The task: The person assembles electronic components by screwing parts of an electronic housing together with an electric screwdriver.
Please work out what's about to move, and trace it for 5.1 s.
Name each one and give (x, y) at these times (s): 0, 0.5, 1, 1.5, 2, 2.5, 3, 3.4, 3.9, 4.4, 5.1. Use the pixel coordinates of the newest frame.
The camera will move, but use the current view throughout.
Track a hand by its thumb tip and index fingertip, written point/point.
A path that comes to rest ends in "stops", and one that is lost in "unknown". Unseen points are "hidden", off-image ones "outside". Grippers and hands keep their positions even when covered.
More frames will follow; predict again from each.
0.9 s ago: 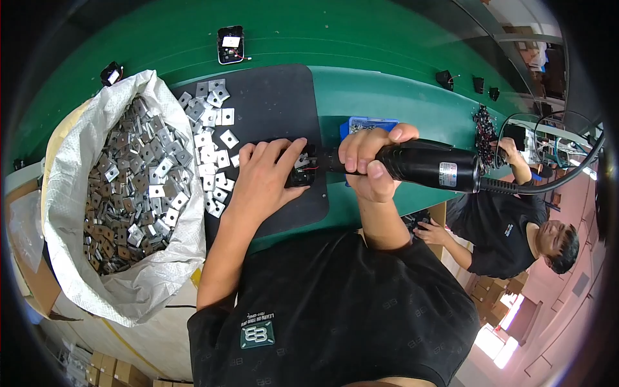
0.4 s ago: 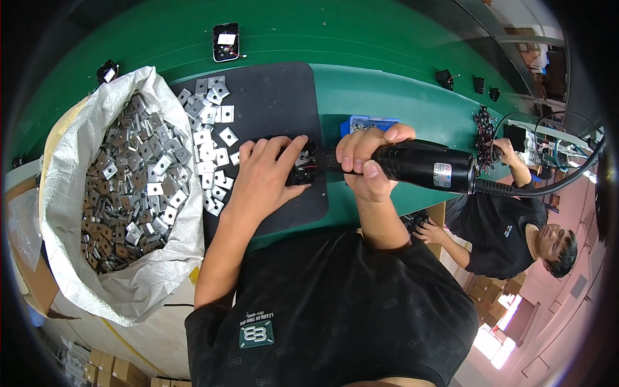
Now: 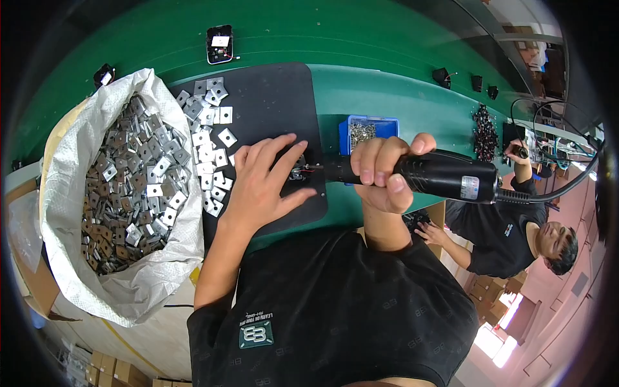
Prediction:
black electric screwdriver: (418, 173) (425, 185) (419, 183) (403, 169) (403, 168) (399, 171) (448, 162) (432, 133) (369, 111) (364, 118) (364, 118)
black electronic housing with metal plate: (298, 167) (299, 163) (300, 169) (298, 166) (299, 164) (301, 163) (303, 130) (286, 34) stops
left hand: (307, 188)/(303, 147) (306, 178)/(307, 169) (304, 185)/(299, 157) (302, 188)/(293, 144) (305, 185)/(293, 143) (307, 184)/(292, 143) (305, 148)/(291, 108) (341, 114)/(339, 67) (327, 69)/(319, 56) (262, 99)/(253, 86) (353, 222)/(349, 221)
right hand: (392, 183)/(419, 144) (413, 203)/(437, 161) (402, 200)/(429, 159) (356, 173)/(386, 143) (358, 172)/(387, 141) (345, 173)/(376, 153) (417, 155)/(444, 112) (392, 131)/(415, 97) (400, 209)/(402, 206) (369, 231)/(370, 229) (363, 206)/(363, 205)

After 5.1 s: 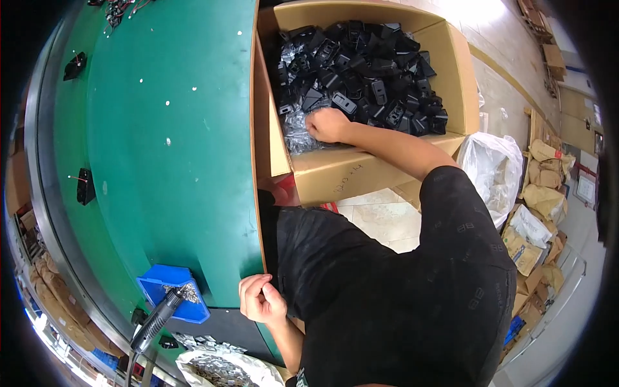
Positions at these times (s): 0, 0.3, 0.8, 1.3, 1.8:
clear plastic bag: (300, 131) (304, 132) (302, 133) (300, 135) (321, 126)
right hand: (311, 132)/(312, 129) (305, 122)/(309, 116) (313, 134)/(316, 131) (316, 134)/(310, 130) (346, 109)/(345, 107)

